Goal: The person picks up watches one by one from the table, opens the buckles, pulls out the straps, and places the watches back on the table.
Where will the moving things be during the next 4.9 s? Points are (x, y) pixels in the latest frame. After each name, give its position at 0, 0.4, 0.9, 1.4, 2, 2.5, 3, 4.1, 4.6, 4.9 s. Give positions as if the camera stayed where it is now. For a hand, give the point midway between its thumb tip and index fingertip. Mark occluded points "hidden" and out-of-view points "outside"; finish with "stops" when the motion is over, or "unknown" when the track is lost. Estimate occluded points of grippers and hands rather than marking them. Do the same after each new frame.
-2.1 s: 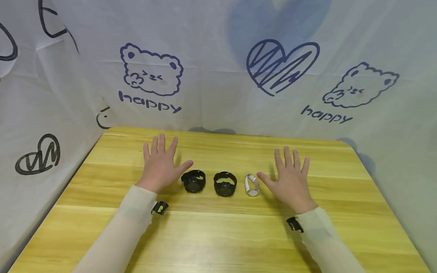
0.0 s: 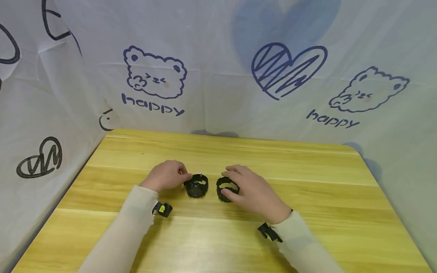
black digital wristwatch: (197, 187) (197, 187) (209, 175) (236, 173) (233, 172) (235, 172) (235, 175) (234, 173) (231, 174) (230, 175)
left hand: (190, 174) (192, 179) (206, 163) (230, 162) (231, 171) (232, 172) stops
right hand: (221, 180) (217, 180) (223, 166) (236, 166) (235, 171) (236, 171) (238, 173) (235, 172) stops

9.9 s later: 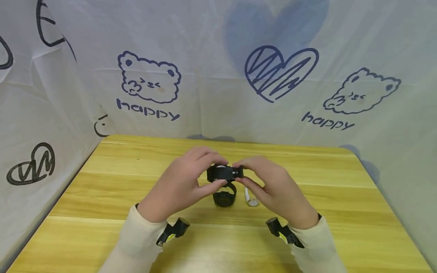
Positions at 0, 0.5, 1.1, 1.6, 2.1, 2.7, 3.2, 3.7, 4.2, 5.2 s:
left hand: (225, 171) (229, 175) (226, 175) (227, 176) (225, 178) (220, 174) (227, 181) (231, 180) (228, 175) (227, 178)
right hand: (233, 171) (232, 174) (236, 173) (228, 179) (227, 182) (228, 177) (228, 178) (237, 183) (234, 182) (231, 185)

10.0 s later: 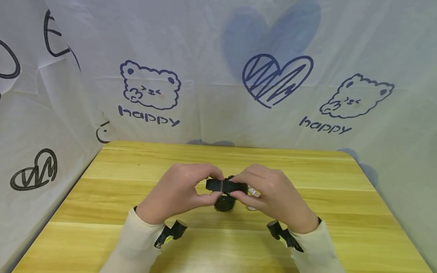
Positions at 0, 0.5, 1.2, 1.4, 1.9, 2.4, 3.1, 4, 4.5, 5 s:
black digital wristwatch: (227, 187) (226, 185) (228, 187) (228, 186) (227, 184) (229, 188) (228, 177) (228, 183) (228, 180) (226, 191)
left hand: (220, 184) (224, 183) (222, 185) (221, 185) (223, 183) (221, 186) (225, 172) (223, 180) (217, 173) (220, 165)
right hand: (229, 187) (225, 183) (228, 186) (229, 187) (225, 184) (227, 186) (225, 176) (225, 181) (232, 174) (232, 170)

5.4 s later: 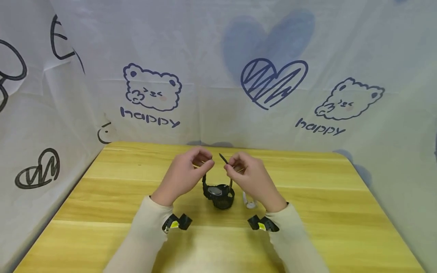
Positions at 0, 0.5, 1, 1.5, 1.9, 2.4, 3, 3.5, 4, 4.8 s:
black digital wristwatch: (216, 188) (192, 192) (189, 191) (190, 188) (195, 185) stops
black digital wristwatch: (224, 201) (224, 201) (224, 201) (224, 201) (224, 201) (224, 201) (224, 201) (224, 201) (222, 194) (226, 162)
left hand: (212, 159) (191, 162) (188, 170) (187, 170) (203, 151) (209, 158) (213, 171) (216, 182) (216, 184) (213, 150)
right hand: (225, 167) (204, 167) (201, 174) (207, 168) (228, 163) (234, 171) (230, 181) (224, 196) (224, 198) (231, 172)

